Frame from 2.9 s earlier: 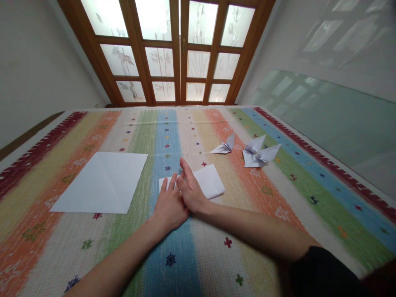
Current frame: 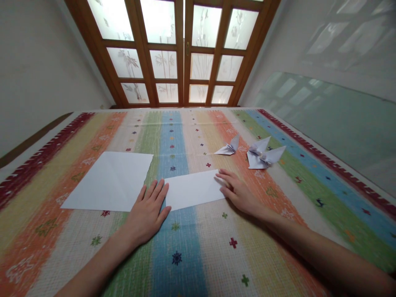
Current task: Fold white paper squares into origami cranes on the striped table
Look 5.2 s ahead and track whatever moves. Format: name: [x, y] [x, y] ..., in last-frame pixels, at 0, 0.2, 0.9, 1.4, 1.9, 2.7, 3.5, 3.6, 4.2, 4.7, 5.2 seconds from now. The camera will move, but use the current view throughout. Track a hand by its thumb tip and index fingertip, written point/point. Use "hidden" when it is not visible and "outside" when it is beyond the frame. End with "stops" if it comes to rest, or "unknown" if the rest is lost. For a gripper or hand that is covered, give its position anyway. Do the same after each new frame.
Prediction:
white origami paper sheet: [191, 191] [191, 188] [191, 188] [192, 186] [193, 197] [197, 199] [195, 198] [195, 198] [195, 199] [198, 191] [197, 193]
left hand: [169, 206]/[169, 185] [173, 206]/[171, 184] [173, 207]/[169, 185] [172, 206]/[173, 184] [187, 235]/[189, 232] [172, 220]/[185, 211] [166, 208]/[176, 202] [165, 206]/[175, 201] [163, 202]/[173, 197] [166, 208]/[174, 199] [166, 202]/[173, 199]
right hand: [222, 187]/[214, 176] [220, 178]/[218, 165] [214, 177]/[213, 158] [216, 176]/[211, 161] [211, 202]/[196, 200] [218, 213]/[217, 213] [221, 205]/[212, 199] [221, 203]/[213, 198] [223, 200]/[216, 199] [225, 201]/[217, 199] [224, 200]/[216, 191]

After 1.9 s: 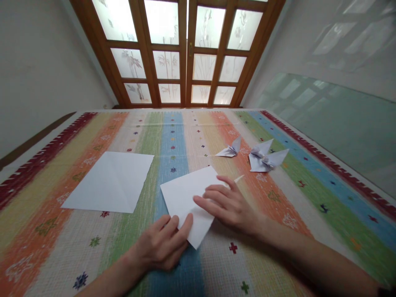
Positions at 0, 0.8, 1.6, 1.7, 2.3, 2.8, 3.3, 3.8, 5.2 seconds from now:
white origami paper sheet: [192, 200] [197, 202] [195, 201] [195, 201] [195, 201] [198, 194] [197, 195] [197, 194] [186, 183]
left hand: [185, 239]/[188, 236] [171, 223]/[184, 213] [165, 210]/[175, 205] [164, 208]/[174, 203] [162, 204]/[173, 199] [165, 210]/[173, 202] [165, 205]/[172, 202] [165, 204]/[171, 201] [186, 217]/[186, 189]
right hand: [211, 205]/[195, 203] [218, 217]/[217, 216] [221, 209]/[212, 202] [221, 206]/[212, 201] [224, 203]/[216, 202] [225, 205]/[217, 202] [224, 204]/[216, 194] [223, 204]/[216, 198] [198, 214]/[189, 188]

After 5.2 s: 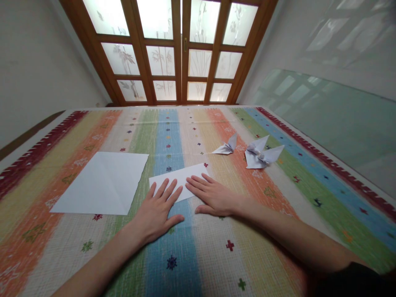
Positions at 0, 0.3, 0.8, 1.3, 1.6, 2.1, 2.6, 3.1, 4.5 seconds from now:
white origami paper sheet: [182, 182] [183, 182] [182, 182] [182, 181] [179, 182] [179, 183] [176, 186] [174, 182] [173, 182]
left hand: [183, 216]/[183, 188] [180, 210]/[180, 186] [176, 200]/[181, 194] [175, 203]/[181, 196] [171, 201]/[176, 198] [172, 199]/[175, 196] [178, 208]/[177, 211] [175, 189]/[172, 199] [176, 182]/[171, 186]
right hand: [194, 213]/[185, 187] [208, 193]/[198, 185] [210, 196]/[204, 194] unknown

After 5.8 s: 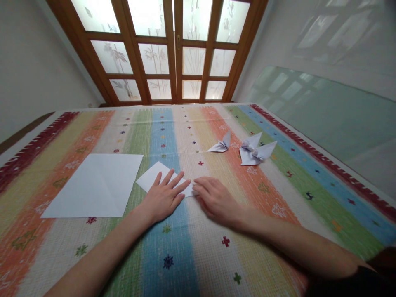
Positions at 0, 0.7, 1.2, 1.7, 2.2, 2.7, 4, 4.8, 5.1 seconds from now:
white origami paper sheet: [167, 181] [168, 182] [166, 183] [165, 183] [164, 180] [176, 169] [180, 185] stops
left hand: [183, 194]/[190, 182] [169, 196]/[178, 182] [158, 212]/[167, 198] [167, 208]/[164, 206] [171, 199]/[170, 200] [163, 172]/[161, 178] [171, 196]/[179, 184] [175, 200]/[180, 183] [174, 199]/[184, 190]
right hand: [198, 199]/[192, 192] [193, 239]/[191, 200] [198, 204]/[192, 198] [196, 202]/[195, 204] [191, 197]/[192, 198] [198, 203]/[189, 209] [197, 190]/[197, 192] [193, 180]/[196, 182] [193, 180]/[197, 183]

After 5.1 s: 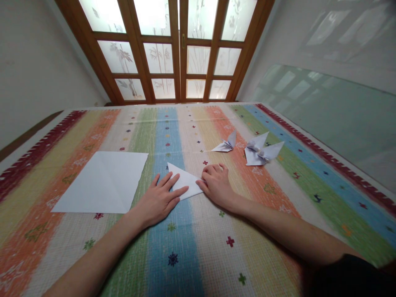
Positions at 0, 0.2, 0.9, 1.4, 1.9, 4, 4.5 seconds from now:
white origami paper sheet: [184, 183] [184, 183] [188, 183] [187, 182] [188, 182] [189, 176] [189, 174]
left hand: [179, 198]/[188, 189] [184, 195]/[188, 189] [190, 196]/[195, 183] [190, 196]/[195, 184] [191, 199]/[195, 183] unknown
right hand: [198, 179]/[201, 182] [198, 180]/[202, 182] [215, 184]/[218, 185] [197, 214]/[193, 185] [212, 225]/[208, 194] [189, 178]/[185, 168] [186, 186]/[184, 164]

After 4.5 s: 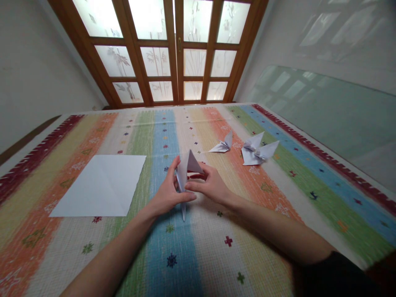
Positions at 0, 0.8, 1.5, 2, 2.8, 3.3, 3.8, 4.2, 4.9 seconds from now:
white origami paper sheet: [186, 175] [198, 180] [188, 184] [191, 189] [189, 191] [189, 185] [188, 187] [185, 187] [190, 188]
left hand: [197, 193]/[179, 154] [203, 195]/[191, 162] [175, 181]/[181, 158] [177, 188]/[192, 173] [178, 192]/[189, 175] [177, 177]/[186, 169] [177, 182]/[186, 172] [173, 185]/[185, 168] [191, 169]/[191, 168]
right hand: [183, 187]/[181, 165] [193, 172]/[205, 155] [197, 175]/[186, 169] [202, 182]/[190, 177] [200, 184]/[191, 180] [197, 175]/[189, 169] [196, 181]/[188, 175] [194, 182]/[186, 176] [199, 181]/[189, 172]

